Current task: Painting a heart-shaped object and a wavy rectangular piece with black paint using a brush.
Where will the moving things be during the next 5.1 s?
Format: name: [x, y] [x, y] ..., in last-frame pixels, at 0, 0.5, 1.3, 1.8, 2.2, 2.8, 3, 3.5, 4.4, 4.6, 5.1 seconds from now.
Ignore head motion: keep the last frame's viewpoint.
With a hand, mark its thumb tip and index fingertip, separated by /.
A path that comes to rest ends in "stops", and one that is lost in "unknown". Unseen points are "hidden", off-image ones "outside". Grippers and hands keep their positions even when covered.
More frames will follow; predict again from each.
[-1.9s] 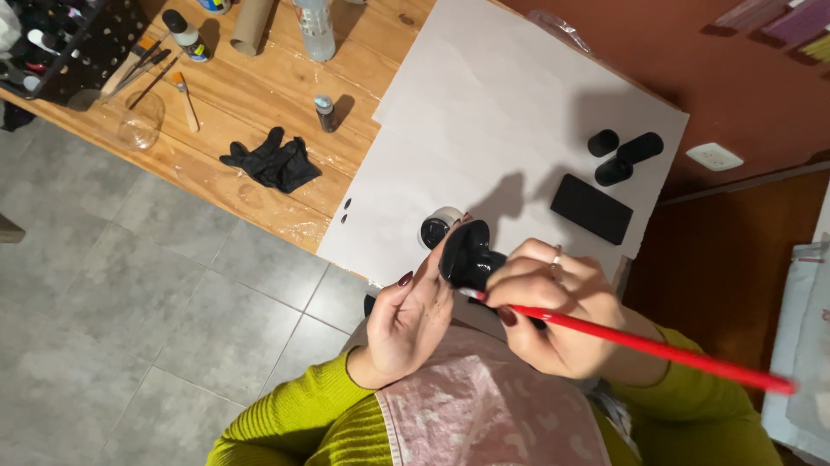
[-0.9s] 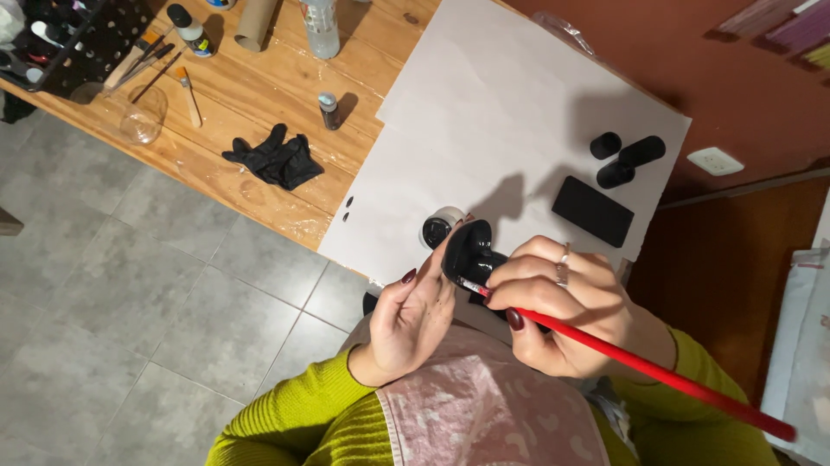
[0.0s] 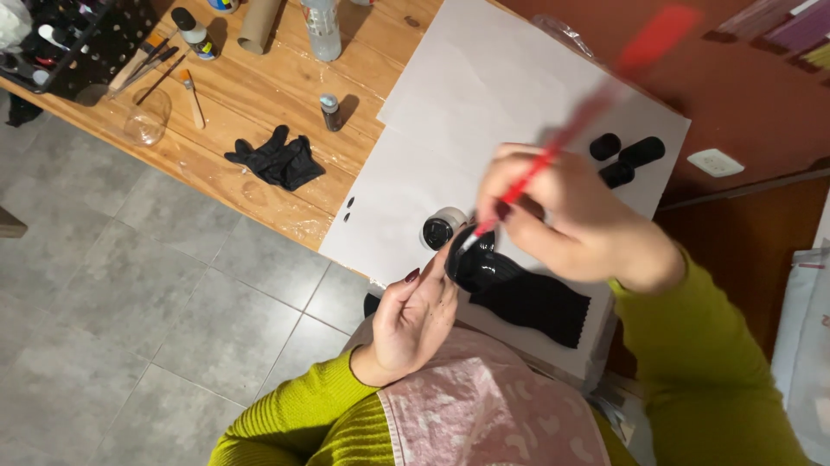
black heart-shaped dish: [473, 260] [472, 262] [468, 260] [479, 220] [559, 190] [587, 170] [599, 165] [599, 166] [578, 186] [576, 188] [574, 192]
red-handled paintbrush: [571, 133] [468, 111] [541, 103] [763, 255] [719, 373] [632, 317] [650, 324] [637, 327] [756, 355] [701, 348] [704, 335]
left hand: [413, 277]/[468, 232] [410, 277]/[463, 236] [405, 278]/[468, 232] [430, 199]/[490, 205] [509, 155]/[585, 182] [522, 132]/[616, 163] [527, 131]/[621, 171] [526, 133]/[623, 163] [500, 174]/[596, 175] [498, 185]/[592, 173] [501, 193]/[589, 173]
right hand: [510, 212]/[493, 222] [466, 200]/[457, 209] [529, 167]/[505, 177] [719, 264]/[701, 265] [703, 348]/[700, 342] [611, 272]/[624, 266] [631, 278]/[642, 272] [622, 284]/[630, 280] [696, 296]/[703, 279] [654, 278]/[660, 270] [651, 265]/[657, 255]

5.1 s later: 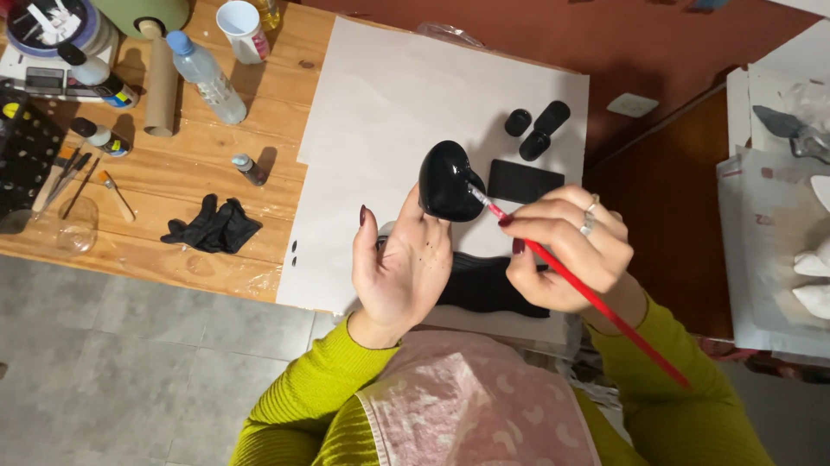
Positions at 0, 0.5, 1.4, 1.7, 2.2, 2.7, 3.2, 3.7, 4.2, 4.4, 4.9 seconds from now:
red-handled paintbrush: [577, 283] [610, 284] [691, 306] [658, 341] [661, 345] [662, 346] [664, 356] [567, 321] [517, 295] [522, 294] [526, 305]
wavy rectangular tray: [486, 285] [486, 285] [486, 285] [486, 285] [486, 285] [486, 285] [486, 285] [486, 285] [472, 301] [477, 303] [453, 299]
left hand: [365, 209]/[447, 163] [368, 208]/[449, 164] [383, 158]/[446, 170] [410, 154]/[449, 176] [419, 147]/[454, 167] [411, 148]/[445, 171] [391, 151]/[424, 175] [326, 266]/[332, 257] [320, 390]/[345, 379] [348, 385]/[372, 375] [464, 342]/[460, 314]
right hand: [519, 233]/[517, 223] [547, 232]/[542, 217] [645, 271]/[636, 262] [624, 314]/[616, 299] [625, 315]/[620, 303] [625, 314]/[618, 304] [631, 320]/[631, 315] [543, 324]/[551, 298] [498, 333]/[504, 278] [498, 328]/[511, 278] [485, 337]/[513, 277]

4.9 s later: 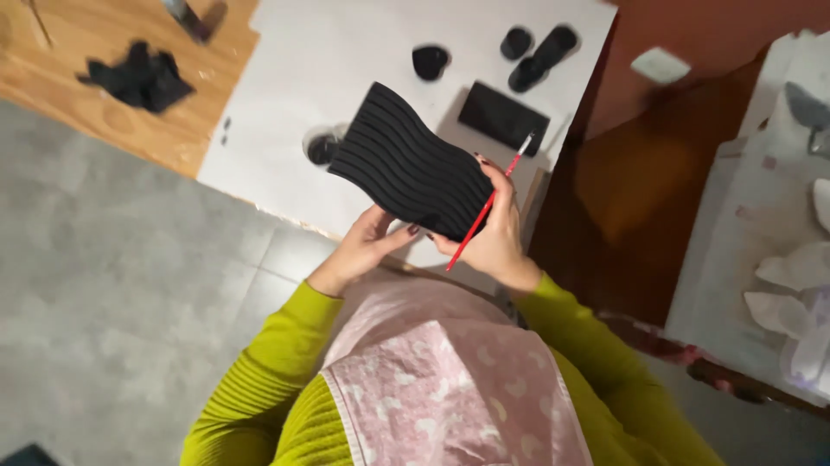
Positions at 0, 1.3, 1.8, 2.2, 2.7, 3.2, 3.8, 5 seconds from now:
red-handled paintbrush: [490, 202] [391, 215] [481, 161] [626, 158] [507, 214] [499, 217] stops
wavy rectangular tray: [412, 162] [255, 78] [329, 64] [518, 93] [452, 184] [444, 185] [446, 184] [453, 188]
left hand: [411, 230]/[417, 201] [210, 21]/outside [259, 15]/outside [442, 45]/[453, 44] [404, 140]/[408, 149] [401, 150]/[401, 152] [415, 147]/[404, 137] [361, 219]/[360, 208]
right hand: [435, 229]/[487, 163] [338, 190]/[355, 180] [419, 181]/[489, 115] [546, 190]/[625, 120] [476, 255]/[498, 202] [470, 250]/[490, 204] [476, 249]/[495, 204] [467, 256]/[492, 203]

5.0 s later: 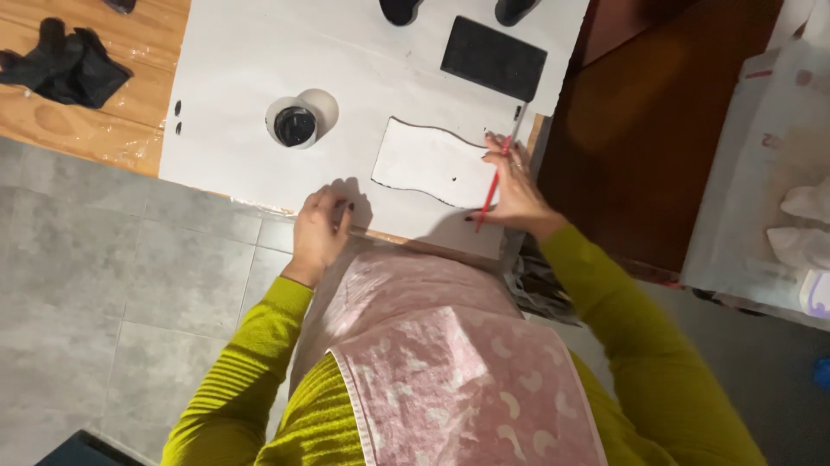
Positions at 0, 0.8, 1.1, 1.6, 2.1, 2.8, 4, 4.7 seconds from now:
red-handled paintbrush: [498, 170] [525, 117] [474, 157] [512, 183] [434, 217] [416, 226] [453, 164] [452, 165]
wavy rectangular tray: [437, 163] [467, 115] [438, 160] [432, 153] stops
plastic cup of black paint: [293, 123] [293, 123] [293, 123] [293, 123] [345, 178] [354, 182] [299, 194] [300, 193]
left hand: [349, 211]/[345, 199] [377, 224]/[362, 186] [376, 223]/[361, 185] [343, 168]/[274, 133] [374, 184]/[330, 150] [383, 194]/[335, 157] [330, 207]/[281, 177] [332, 204]/[284, 175]
right hand: [471, 218]/[484, 156] [483, 164]/[514, 104] [450, 200]/[464, 148] [497, 184]/[495, 149] [410, 209]/[404, 202] [397, 216]/[390, 207] [445, 159]/[440, 152] [444, 163]/[439, 156]

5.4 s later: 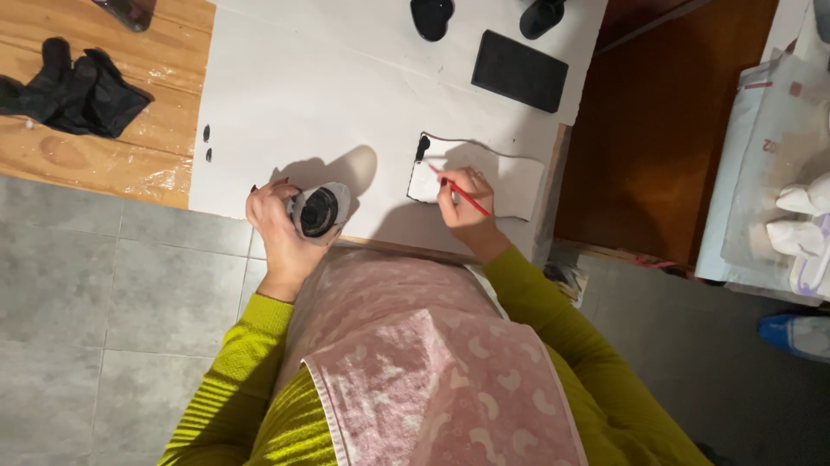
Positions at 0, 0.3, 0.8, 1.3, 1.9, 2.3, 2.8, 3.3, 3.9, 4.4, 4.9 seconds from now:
red-handled paintbrush: [455, 186] [458, 188] [476, 178] [482, 151] [468, 173] [466, 180] [459, 188] [458, 201] [460, 195] [461, 209] [456, 220]
right hand: [449, 184]/[445, 178] [450, 184]/[446, 178] [462, 173]/[456, 174] [471, 152]/[464, 151] [456, 170]/[452, 167] [455, 177]/[451, 173] [453, 189]/[447, 185] [451, 193]/[443, 188] [452, 197]/[444, 193] [449, 209]/[443, 203] [448, 218]/[443, 212]

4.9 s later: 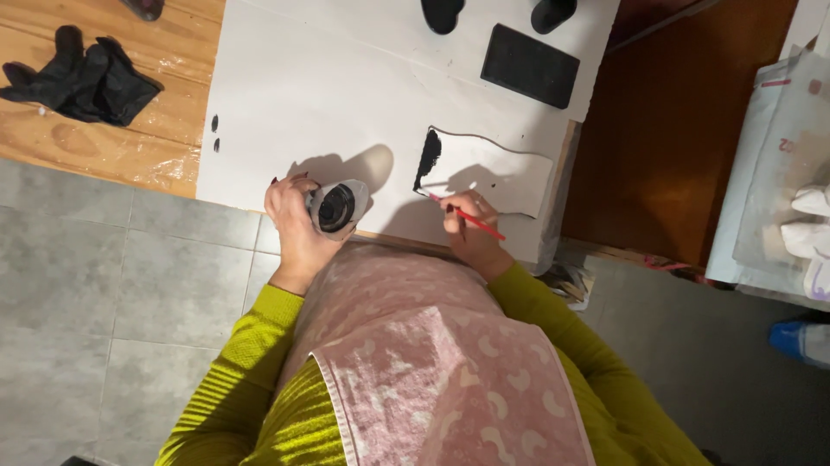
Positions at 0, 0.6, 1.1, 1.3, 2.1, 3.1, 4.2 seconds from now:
red-handled paintbrush: [460, 214] [469, 214] [474, 215] [473, 215] [449, 243] [464, 177] [456, 178]
plastic cup of black paint: [337, 206] [338, 207] [337, 208] [339, 208] [382, 214] [315, 247] [328, 236]
left hand: [354, 215]/[315, 185] [353, 216]/[314, 185] [352, 217]/[314, 186] [357, 216]/[316, 186] [410, 224]/[366, 190] [342, 251]/[294, 238] [353, 240]/[308, 224]
right hand: [453, 212]/[447, 206] [450, 214]/[452, 209] [457, 215]/[461, 213] [463, 214]/[463, 209] [421, 242]/[416, 236] [454, 179]/[445, 179] [446, 182]/[440, 184]

